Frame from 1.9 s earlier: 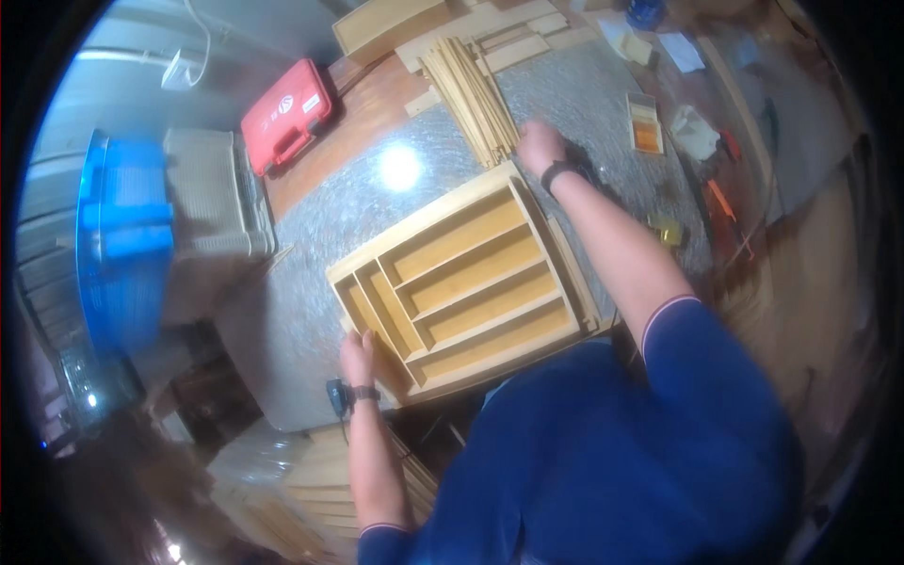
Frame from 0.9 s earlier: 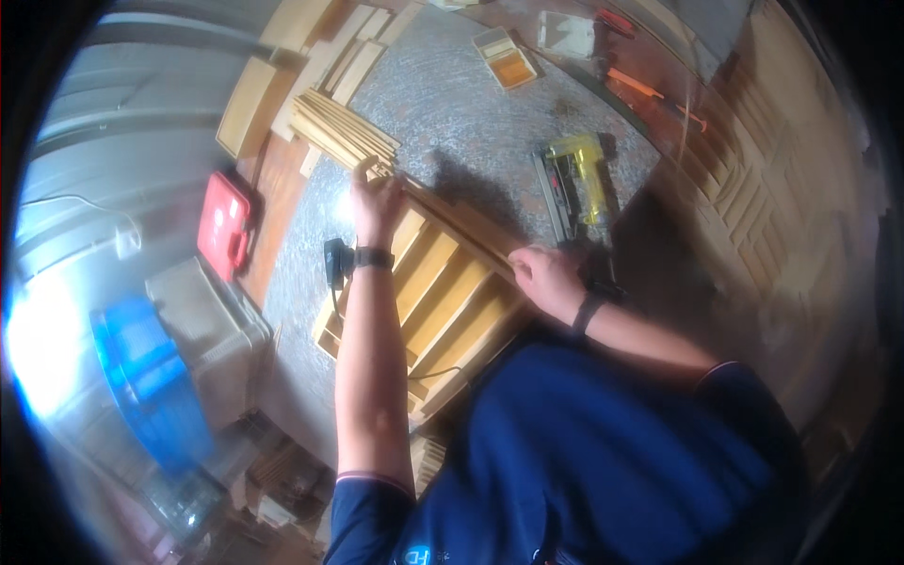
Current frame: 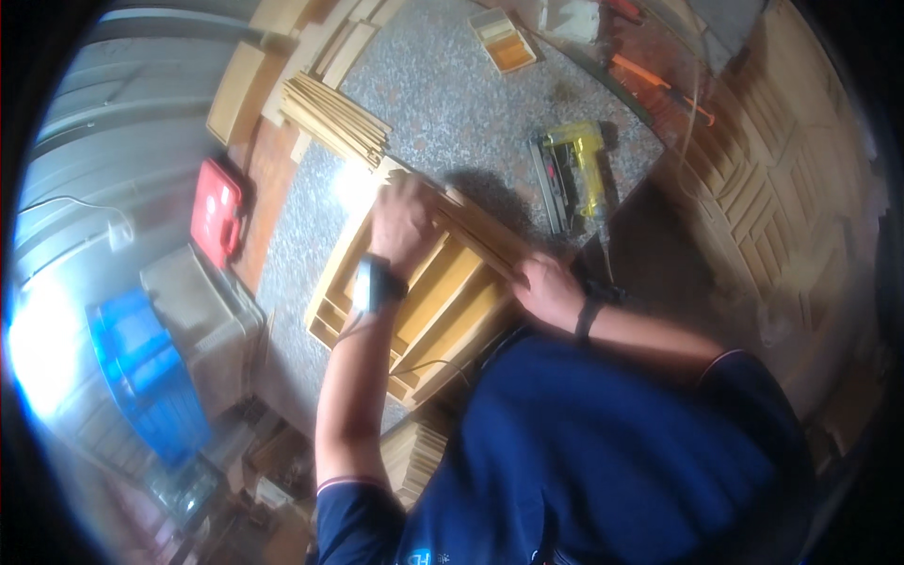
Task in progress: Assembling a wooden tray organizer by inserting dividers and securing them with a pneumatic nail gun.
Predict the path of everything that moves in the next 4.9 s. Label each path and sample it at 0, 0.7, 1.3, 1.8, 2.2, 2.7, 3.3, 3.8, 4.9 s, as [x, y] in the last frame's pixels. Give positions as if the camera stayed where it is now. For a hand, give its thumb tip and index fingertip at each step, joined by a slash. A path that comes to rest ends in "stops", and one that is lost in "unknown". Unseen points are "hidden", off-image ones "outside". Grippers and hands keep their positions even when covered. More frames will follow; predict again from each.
wooden divided tray: [421, 290] [414, 278] [402, 280] [409, 286] [406, 282] [402, 268] [387, 266] [396, 267] [401, 331]
thin wooden strip: [463, 230] [445, 214] [439, 210] [441, 218] [440, 214] [453, 217] [437, 219] [449, 224] hidden
yellow pneumatic nail gun: [572, 174] [562, 167] [554, 240] [563, 254] [561, 250] [535, 152] [439, 156] [447, 155] [574, 194]
left hand: [447, 224]/[433, 203] [488, 265]/[485, 258] [489, 268]/[484, 263] [492, 272]/[490, 266] [487, 267]/[484, 262] [406, 202]/[401, 184] [382, 188]/[385, 176] [387, 185]/[391, 175] [346, 370]/[328, 370]
right hand: [514, 285]/[520, 274] [580, 172]/[594, 156] [541, 223]/[560, 236] [547, 246]/[561, 257] [544, 238]/[559, 251] [522, 132]/[533, 152] [414, 141]/[434, 158] [421, 144]/[442, 160] [567, 197]/[584, 182]

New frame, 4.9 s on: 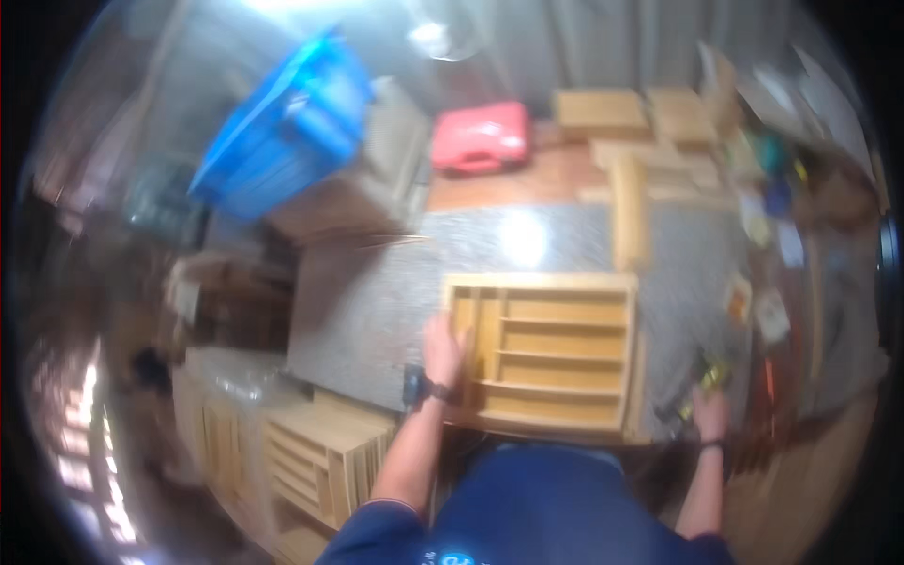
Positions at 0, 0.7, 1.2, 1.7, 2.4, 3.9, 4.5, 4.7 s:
wooden divided tray: [540, 356] [494, 403] [386, 485] [302, 517] [301, 499] [311, 495] stops
left hand: [467, 330]/[454, 313] [460, 387]/[458, 387] [331, 520]/[330, 520] [260, 508]/[264, 510] [271, 472]/[274, 470] [315, 521]/[309, 519] [316, 524]/[314, 519] [329, 541]/[328, 528]
right hand: [695, 390]/[704, 392] [655, 361]/[661, 346] [523, 420]/[530, 418] [357, 532]/[369, 532] [345, 521]/[350, 523] [344, 455]/[345, 446] [341, 453]/[344, 443] [348, 448]/[352, 437]

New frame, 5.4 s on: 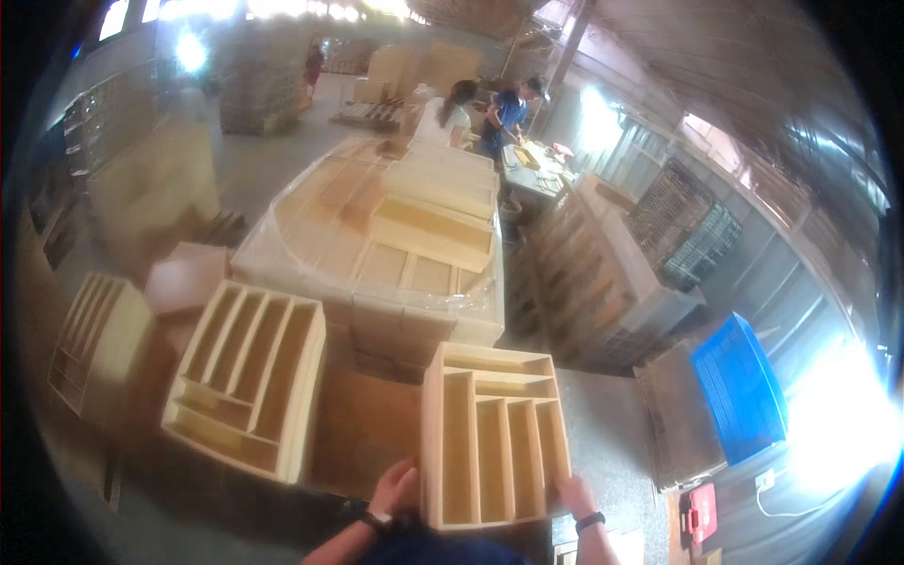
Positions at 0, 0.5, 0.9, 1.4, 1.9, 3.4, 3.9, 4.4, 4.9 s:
wooden divided tray: [499, 438] [521, 430] [525, 428] [522, 426] [522, 431] [516, 426] [518, 432] [506, 433] [513, 434]
left hand: [412, 472]/[409, 464] [486, 380]/[463, 361] [472, 381]/[466, 360] [467, 384]/[465, 369] [471, 387]/[462, 374] [456, 386]/[453, 370] [469, 389]/[463, 377] stops
right hand: [555, 480]/[561, 484] [565, 460]/[571, 466] [566, 459]/[570, 465] [572, 455]/[573, 465] [567, 464]/[573, 472] [562, 458]/[568, 466] [574, 462]/[579, 472] [561, 465]/[565, 472] [569, 464]/[574, 470]

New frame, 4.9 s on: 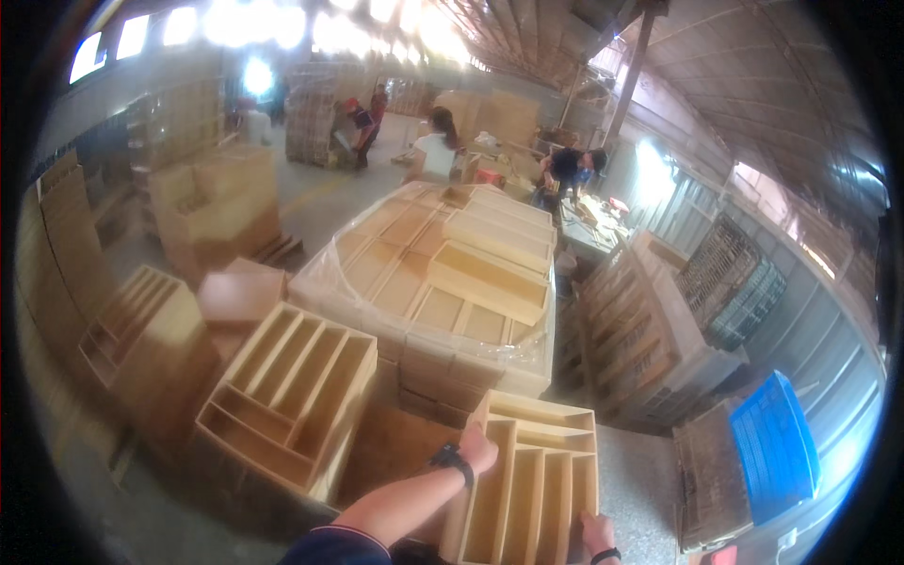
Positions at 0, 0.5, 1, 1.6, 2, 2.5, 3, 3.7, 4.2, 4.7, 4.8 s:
wooden divided tray: [531, 483] [535, 481] [535, 480] [523, 485] [528, 488] [530, 486] [560, 481] stops
left hand: [488, 441]/[480, 429] [490, 443]/[481, 428] [488, 446]/[482, 436] [479, 448]/[469, 432] [485, 445]/[477, 430] [485, 443]/[479, 431] [442, 560]/outside outside unknown
right hand: [584, 514]/[588, 520] [585, 514]/[590, 518] [584, 509]/[590, 515] [571, 519]/[583, 521] [584, 518]/[586, 524] [590, 511]/[591, 519] [606, 563]/[601, 560] unknown

